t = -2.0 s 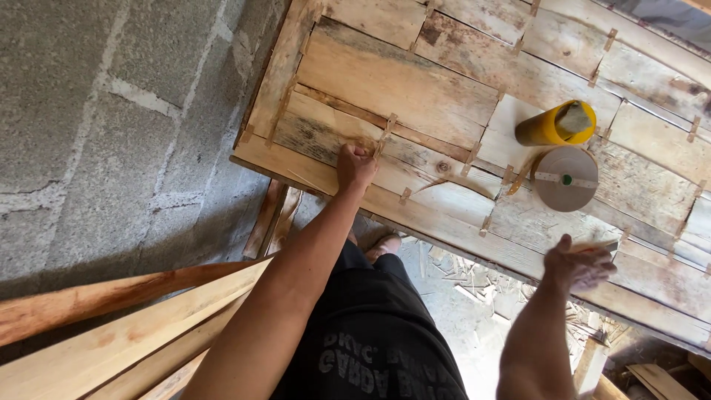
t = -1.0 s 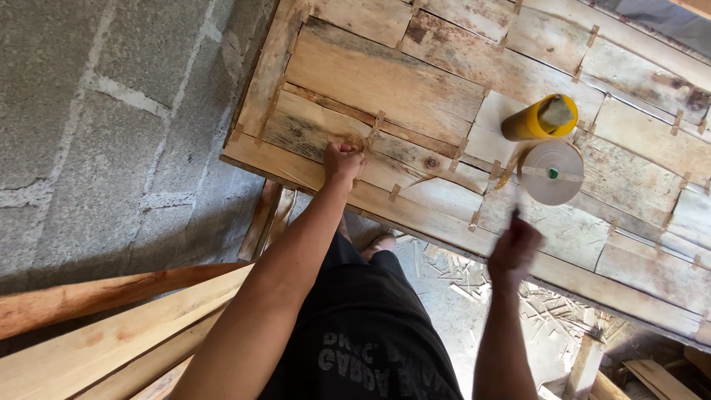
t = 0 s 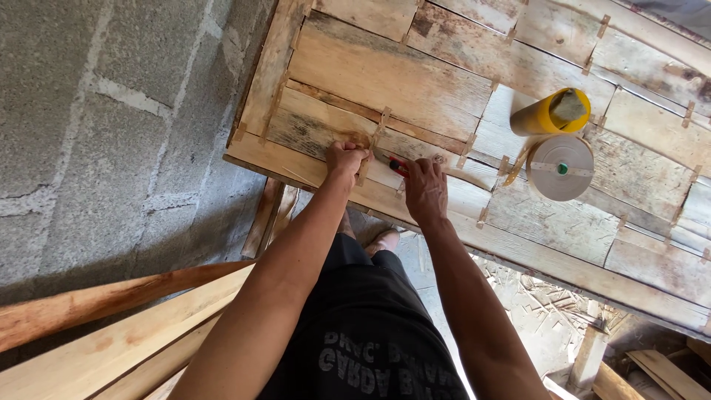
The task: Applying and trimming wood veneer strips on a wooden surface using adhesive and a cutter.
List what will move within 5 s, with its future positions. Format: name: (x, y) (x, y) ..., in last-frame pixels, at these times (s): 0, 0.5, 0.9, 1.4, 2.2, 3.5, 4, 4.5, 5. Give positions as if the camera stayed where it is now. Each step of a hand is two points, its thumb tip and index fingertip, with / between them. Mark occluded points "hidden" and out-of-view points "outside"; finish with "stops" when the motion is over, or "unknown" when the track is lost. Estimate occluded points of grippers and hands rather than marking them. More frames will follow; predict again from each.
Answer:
red utility cutter: (400, 167) (397, 160) (404, 165) (389, 127) (563, 231) (602, 232) stops
short strip of brown paper tape: (366, 161) (365, 163) (361, 158) (309, 194) hidden (517, 228) (516, 235) (525, 235) (489, 199)
left hand: (367, 150)/(355, 144) (366, 151)/(354, 146) (357, 144)/(348, 142) (307, 176)/(301, 178) (407, 206)/(402, 189) (529, 236)/(525, 190) (509, 236)/(511, 198) (476, 196)/(470, 181) (480, 200)/(478, 200)
right hand: (407, 178)/(405, 162) (403, 172)/(403, 157) (410, 179)/(413, 164) (376, 148)/(396, 134) (550, 231)/(567, 235) (520, 223)/(511, 218) (519, 236)/(519, 234) (521, 236)/(520, 237) (513, 189)/(509, 188)

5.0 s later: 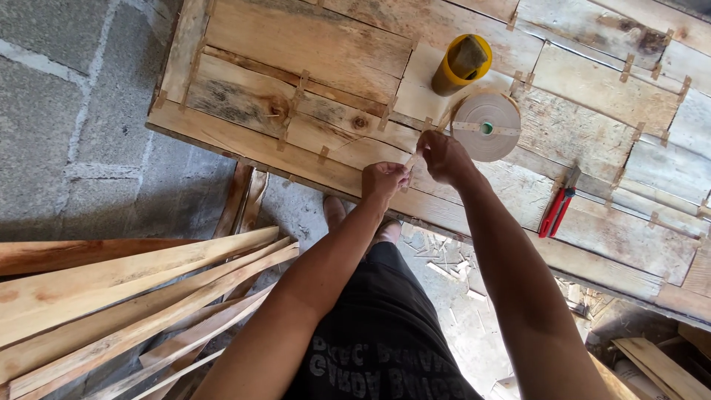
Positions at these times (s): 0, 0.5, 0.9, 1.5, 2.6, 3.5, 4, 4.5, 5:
short strip of brown paper tape: (410, 164) (410, 154) (409, 150) (411, 150) (409, 153) (406, 154) (405, 159) (406, 157) (411, 158)
left hand: (407, 168)/(407, 169) (409, 161)/(409, 163) (409, 158)/(405, 158) (414, 154)/(390, 153) (406, 158)/(384, 152) (383, 176)/(389, 156) (380, 178)/(390, 159) (379, 179)/(390, 159) (383, 173)/(391, 158)
right hand: (424, 149)/(421, 148) (416, 143)/(419, 142) (415, 135)/(419, 135) (414, 134)/(417, 137) (413, 134)/(429, 112) (412, 129)/(428, 126) (397, 167)/(411, 135) (398, 187)/(406, 151) (400, 199)/(400, 166)

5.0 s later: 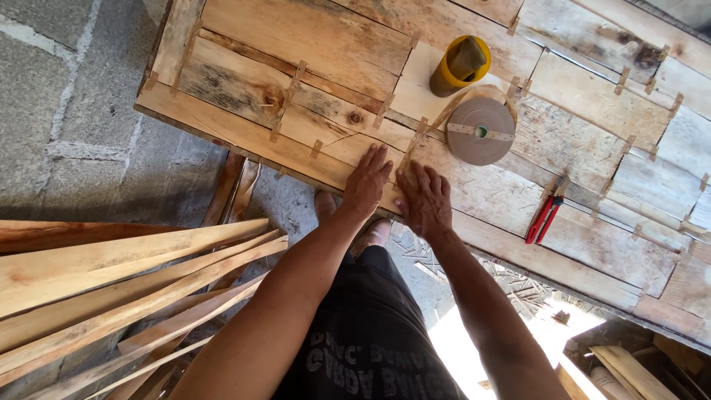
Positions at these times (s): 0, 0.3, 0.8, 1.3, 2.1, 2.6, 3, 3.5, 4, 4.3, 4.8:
red utility cutter: (548, 213) (548, 213) (548, 213) (548, 213) (560, 204) (513, 202) (425, 178) (374, 158) (342, 141) stops
left hand: (381, 178)/(391, 163) (385, 179)/(390, 164) (378, 176)/(381, 166) (366, 191)/(355, 163) (368, 194)/(354, 161) (340, 179)/(316, 145) (335, 179)/(316, 146) (328, 171)/(315, 145) stops
right hand: (397, 203)/(400, 171) (395, 183)/(410, 149) (398, 206)/(405, 173) (398, 207)/(411, 173) (550, 210)/(566, 213) (505, 207)/(514, 194) (419, 190)/(423, 173) (371, 165)/(366, 149) (346, 147)/(333, 137) stops

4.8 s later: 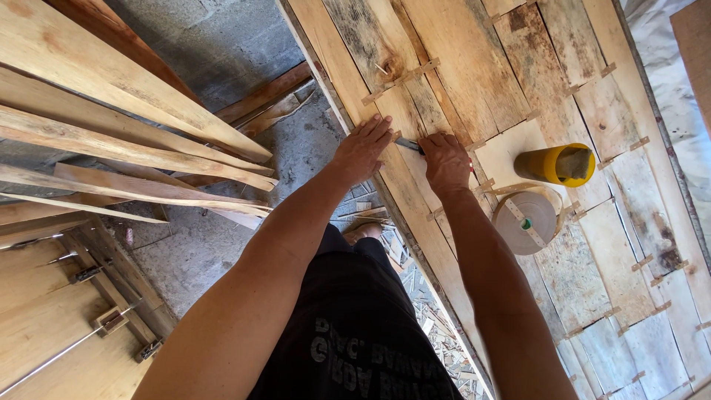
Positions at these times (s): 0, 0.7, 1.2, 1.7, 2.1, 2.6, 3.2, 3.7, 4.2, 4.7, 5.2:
red utility cutter: (422, 149) (422, 155) (422, 159) (425, 166) (425, 168) (427, 172) (425, 172) (423, 170) (419, 165) (416, 163) (412, 165)
left hand: (382, 165)/(390, 130) (382, 165)/(390, 129) (382, 165)/(390, 128) (382, 165)/(392, 131) (382, 166)/(394, 131) (380, 162)/(400, 144) (387, 151)/(395, 136) (387, 148)/(390, 149) (386, 148)/(391, 148) (389, 142)/(391, 139) (383, 147)/(389, 135)
right hand: (425, 154)/(420, 142) (429, 162)/(422, 149) (428, 170)/(423, 155) (428, 172)/(425, 165) (429, 176)/(426, 167) (426, 179)/(426, 167) (425, 178)/(424, 166) (424, 175)/(423, 164) (420, 170)/(420, 162) (419, 169)/(416, 161) (419, 175)/(415, 166)

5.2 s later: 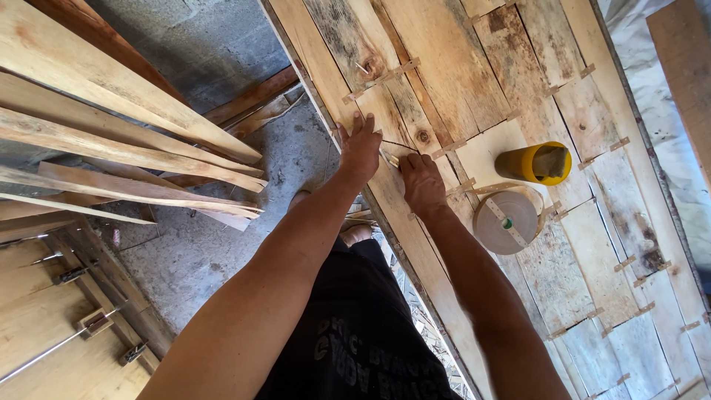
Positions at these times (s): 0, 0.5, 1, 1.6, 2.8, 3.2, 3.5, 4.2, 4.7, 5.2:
red utility cutter: (399, 163) (399, 167) (407, 180) (418, 183) (435, 228) (431, 243) (423, 200) (404, 165) (407, 167) (409, 182)
left hand: (372, 147)/(378, 135) (370, 144)/(377, 132) (368, 146)/(377, 132) (368, 149)/(372, 144) (384, 222)/(375, 214) (380, 208)/(367, 197) (373, 175)/(361, 168) (371, 175)/(362, 170) (370, 173)/(359, 170) (371, 170)/(361, 162)
right hand: (407, 174)/(403, 165) (408, 178)/(403, 164) (415, 202)/(408, 187) (416, 193)/(421, 178) (429, 229)/(438, 218) (427, 247)/(436, 233) (422, 203)/(428, 191) (413, 170)/(405, 162) (410, 174)/(408, 166) (415, 193)/(410, 186)

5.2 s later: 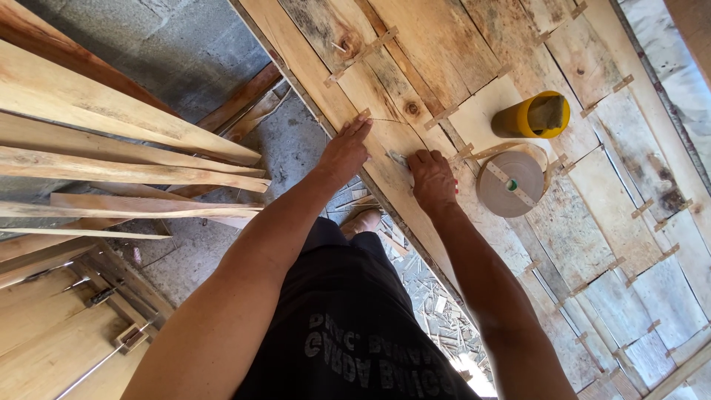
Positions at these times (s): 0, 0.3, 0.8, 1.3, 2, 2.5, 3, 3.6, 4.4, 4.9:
red utility cutter: (409, 163) (418, 178) (404, 145) (406, 156) (404, 150) (400, 150) (400, 149) (404, 160) (407, 160) (414, 179)
right hand: (417, 174)/(410, 167) (425, 185)/(420, 178) (408, 148)/(405, 145) (413, 165)/(409, 160) (411, 159)/(408, 154) (402, 158)/(401, 155) (405, 157)/(404, 152) (412, 168)/(407, 162) (415, 167)/(411, 161) (421, 184)/(415, 175)

